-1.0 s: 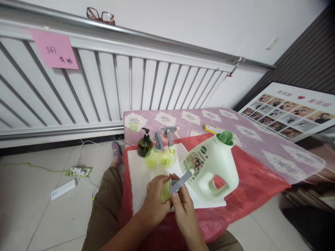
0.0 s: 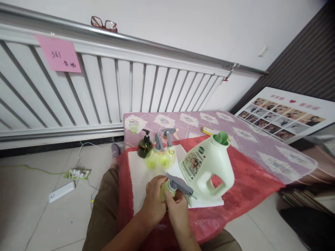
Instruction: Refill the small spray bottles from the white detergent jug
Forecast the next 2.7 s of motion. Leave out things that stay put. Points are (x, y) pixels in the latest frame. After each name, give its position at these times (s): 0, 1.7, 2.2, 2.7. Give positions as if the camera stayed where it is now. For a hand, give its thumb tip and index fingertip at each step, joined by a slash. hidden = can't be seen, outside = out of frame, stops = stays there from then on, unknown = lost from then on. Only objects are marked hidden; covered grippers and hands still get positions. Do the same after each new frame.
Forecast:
yellow spray bottle with grey trigger: (167, 190) (164, 195) (176, 199) (174, 191)
left hand: (167, 194)/(167, 180) (160, 203)/(158, 181) (169, 202)/(169, 182) (163, 198)/(161, 177)
right hand: (166, 186)/(168, 178) (162, 209)/(169, 179) (173, 209)/(182, 183) (183, 202)/(185, 183)

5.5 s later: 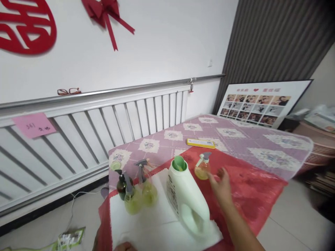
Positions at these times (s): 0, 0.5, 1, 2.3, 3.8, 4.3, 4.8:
round yellow-green spray bottle: (149, 194) (149, 194) (149, 194) (149, 194) (148, 217) (150, 240) (155, 238)
grey trigger spray head with tube: (142, 174) (142, 174) (142, 172) (118, 226) (117, 223) stops
right hand: (210, 169)/(219, 165) (152, 198)/(152, 186) (144, 181)/(144, 178) (128, 228)/(122, 219) (146, 211)/(147, 201) (151, 240)/(151, 221) (196, 216)/(202, 203)

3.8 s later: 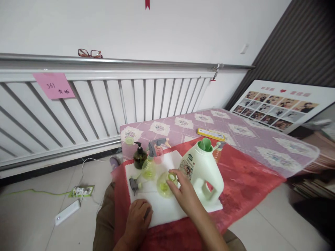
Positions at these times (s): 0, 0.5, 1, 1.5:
round yellow-green spray bottle: (166, 185) (167, 201) (165, 201) (158, 197)
left hand: (150, 210)/(151, 209) (152, 216)/(150, 195) (166, 214)/(160, 188) (158, 210)/(153, 186)
right hand: (170, 179)/(169, 172) (172, 200)/(171, 188) (213, 190)/(217, 182) (207, 181)/(208, 178)

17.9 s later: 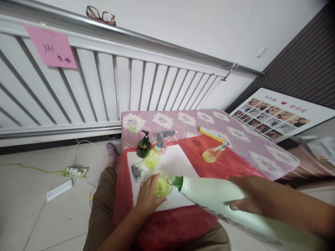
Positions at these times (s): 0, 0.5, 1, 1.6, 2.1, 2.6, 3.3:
white detergent jug: hidden hidden (227, 203) (227, 203) (228, 201) (229, 200) (196, 160)

